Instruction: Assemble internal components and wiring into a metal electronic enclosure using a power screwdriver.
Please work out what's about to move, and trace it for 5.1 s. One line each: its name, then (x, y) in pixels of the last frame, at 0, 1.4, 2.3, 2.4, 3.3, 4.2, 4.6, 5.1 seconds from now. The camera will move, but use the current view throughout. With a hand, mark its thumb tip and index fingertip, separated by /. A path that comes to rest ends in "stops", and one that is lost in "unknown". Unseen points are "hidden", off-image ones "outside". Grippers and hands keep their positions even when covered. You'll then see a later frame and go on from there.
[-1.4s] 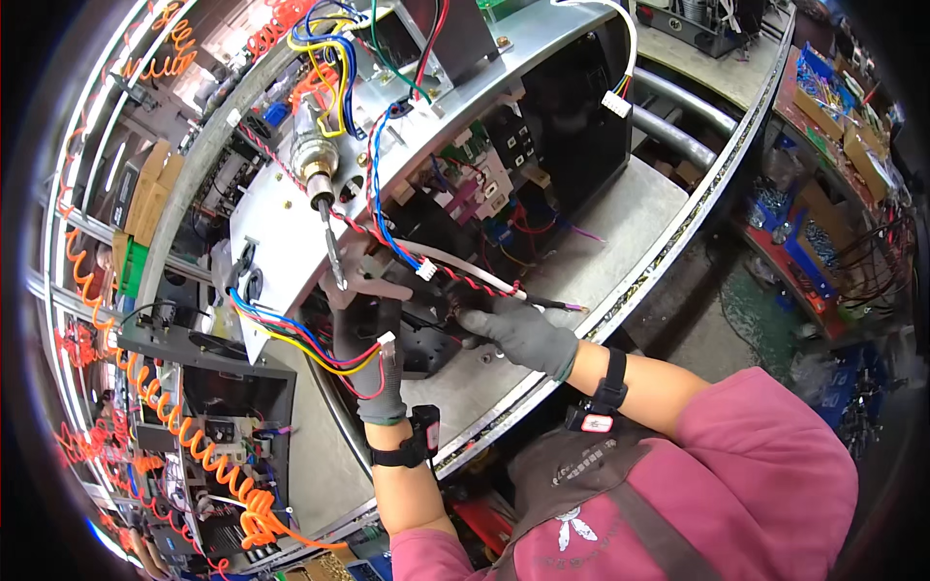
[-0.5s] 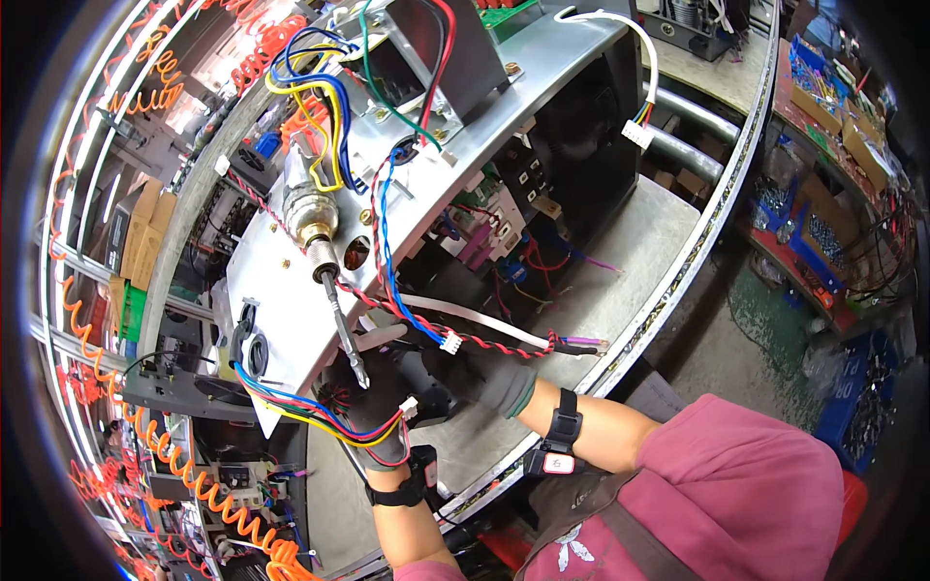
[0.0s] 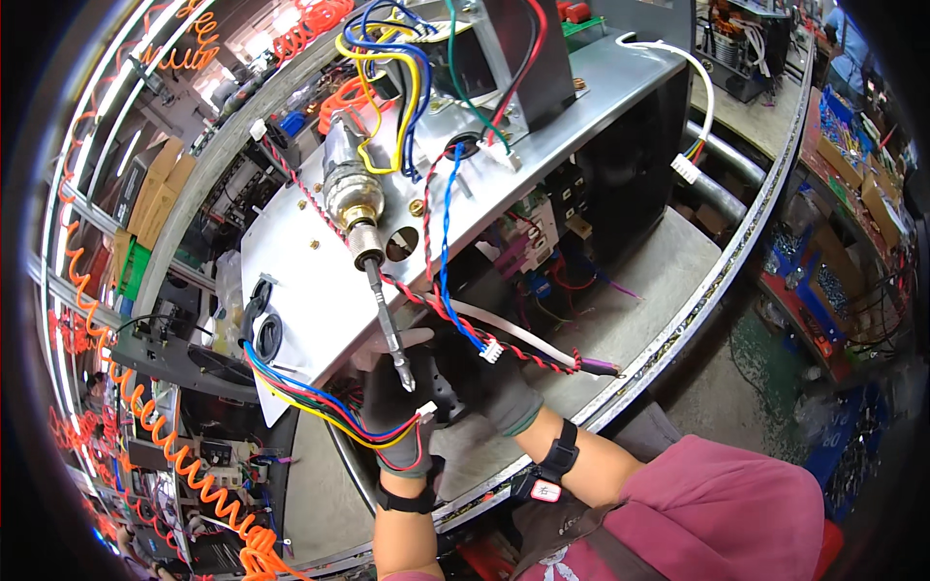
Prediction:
left hand: (420, 361)/(405, 348) (427, 343)/(424, 316) (445, 333)/(428, 324) (453, 338)/(433, 332) (455, 341)/(426, 334) (459, 358)/(429, 345) (447, 350)/(435, 342) (459, 334)/(449, 334)
right hand: (446, 361)/(437, 340) (444, 353)/(439, 340) (447, 332)/(440, 326) (448, 338)/(442, 332) (448, 347)/(434, 319) (469, 367)/(453, 342) (466, 369)/(455, 346) (464, 354)/(458, 342)

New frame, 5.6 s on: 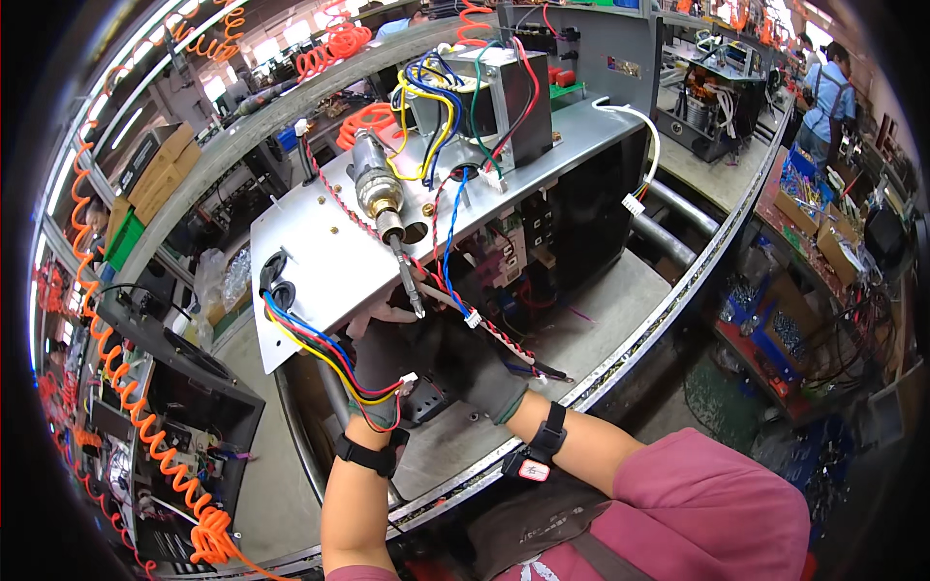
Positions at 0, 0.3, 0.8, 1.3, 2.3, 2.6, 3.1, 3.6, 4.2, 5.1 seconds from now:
pneumatic screwdriver with coiled hose: (375, 180) (375, 180) (375, 176) (385, 147) hidden (578, 434) (530, 401) (517, 412) stops
left hand: (435, 327)/(421, 308) (440, 328)/(423, 285) (433, 317)/(429, 282) (401, 307)/(434, 284) (422, 314)/(416, 280) (424, 328)/(415, 300) (412, 327)/(400, 312) (419, 331)/(402, 316) (413, 333)/(396, 333) (412, 325)/(405, 308)
right hand: (447, 320)/(425, 315) (462, 398)/(457, 390) (373, 126)/(354, 137) (400, 133)/(373, 145) (827, 265)/(813, 202) (597, 464)/(590, 427) (532, 434)/(536, 398) (513, 429)/(522, 425) (500, 437)/(502, 442) (494, 430)/(499, 438)

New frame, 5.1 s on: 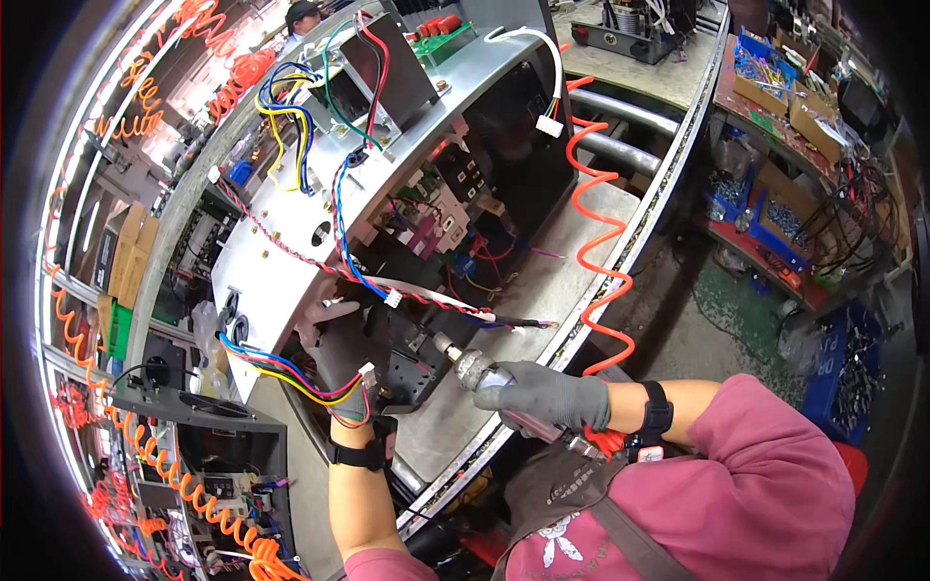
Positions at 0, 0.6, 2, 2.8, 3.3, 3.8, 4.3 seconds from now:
pneumatic screwdriver with coiled hose: (491, 379) (491, 375) (608, 255) (586, 266) stops
left hand: (377, 314)/(366, 300) (386, 325)/(372, 301) (447, 313)/(443, 306) outside outside outside (339, 340)/(335, 321)
right hand: (474, 398)/(487, 403) (472, 395)/(480, 397) (603, 275)/(572, 269) (590, 277)/(574, 273) (544, 417)/(530, 409) (471, 373)/(454, 360) (430, 327)/(419, 307)

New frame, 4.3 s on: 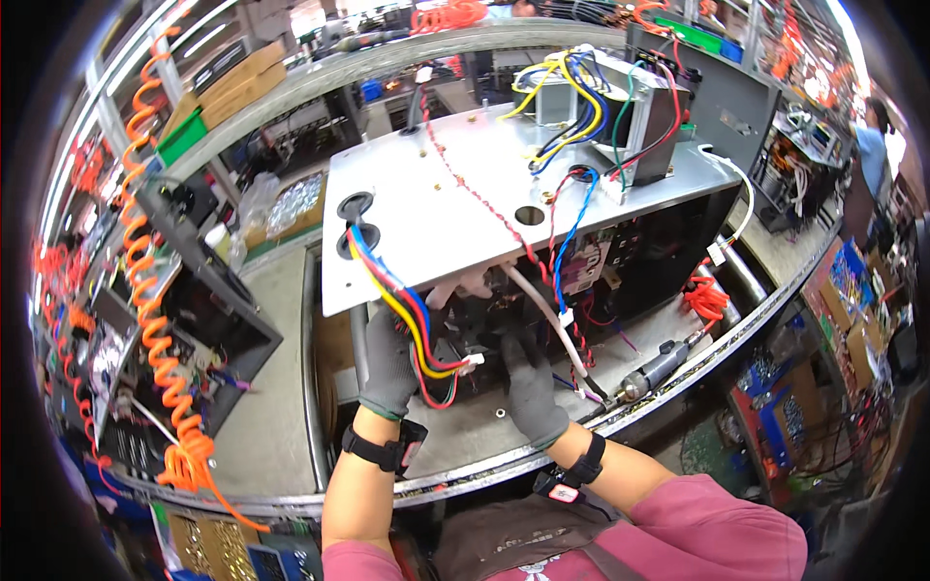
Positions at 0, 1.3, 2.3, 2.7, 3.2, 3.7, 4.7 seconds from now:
left hand: (425, 306)/(426, 285) (462, 311)/(469, 308) (473, 314)/(477, 306) (467, 307)/(476, 306) (466, 305)/(477, 293) (467, 347)/(467, 311) (436, 298)/(447, 289)
right hand: (505, 345)/(502, 321) (465, 352)/(461, 322) (476, 334)/(456, 332) (477, 339)/(459, 332) (476, 333)/(465, 324) (469, 340)/(463, 311) (476, 336)/(461, 329)

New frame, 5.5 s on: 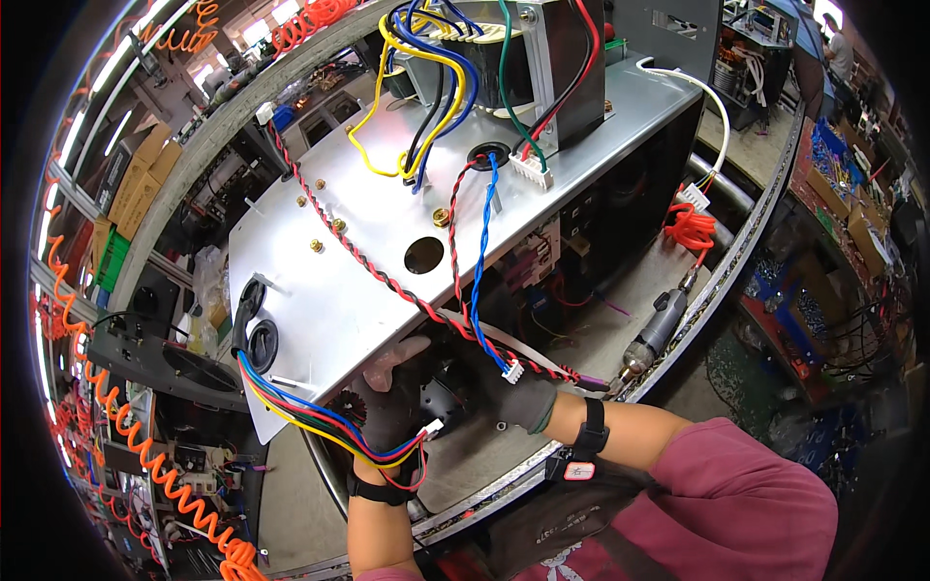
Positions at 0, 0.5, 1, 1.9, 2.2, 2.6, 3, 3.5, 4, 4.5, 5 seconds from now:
pneumatic screwdriver with coiled hose: (657, 328) (657, 328) (657, 328) (657, 328) (657, 328) (657, 328) (657, 328) (645, 343) (629, 442) (568, 408) (554, 429)
left hand: (428, 353)/(426, 343) (416, 353)/(409, 340) (408, 366)/(409, 343) (395, 363)/(425, 352) (418, 368)/(401, 344) (405, 340)/(417, 342) (427, 343)/(410, 331) (423, 336)/(406, 322) (420, 331)/(406, 317) (397, 315)/(393, 303) (398, 325)/(388, 301)
right hand: (443, 350)/(419, 351) (452, 347)/(423, 348) (445, 344)/(419, 349) (454, 350)/(435, 361) (459, 356)/(442, 364) (439, 354)/(423, 356) (564, 438)/(544, 414) (663, 357)/(650, 324) (623, 473)/(632, 443) (561, 432)/(565, 420) (540, 451)/(542, 450)

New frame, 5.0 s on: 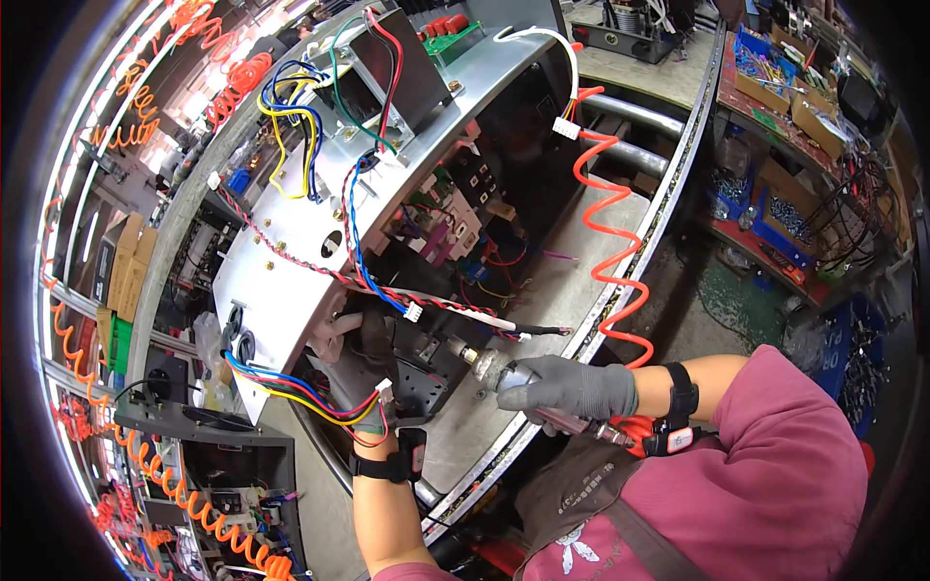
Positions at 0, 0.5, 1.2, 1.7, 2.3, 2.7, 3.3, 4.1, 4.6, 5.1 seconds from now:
left hand: (368, 327)/(353, 308) (368, 315)/(360, 308) (363, 321)/(373, 308) (341, 337)/(375, 336) (372, 356)/(373, 329) (489, 406)/(478, 392) (504, 385)/(497, 376) (388, 327)/(369, 321) (383, 328)/(375, 319) (379, 329)/(372, 321)
right hand: (503, 401)/(515, 405) (496, 401)/(511, 407) (498, 373)/(504, 386) (506, 379)/(516, 372) (508, 377)/(495, 371) (528, 393)/(498, 373) (511, 357)/(507, 376) (511, 368)/(504, 364) (518, 381)/(502, 366) (518, 381)/(502, 363)

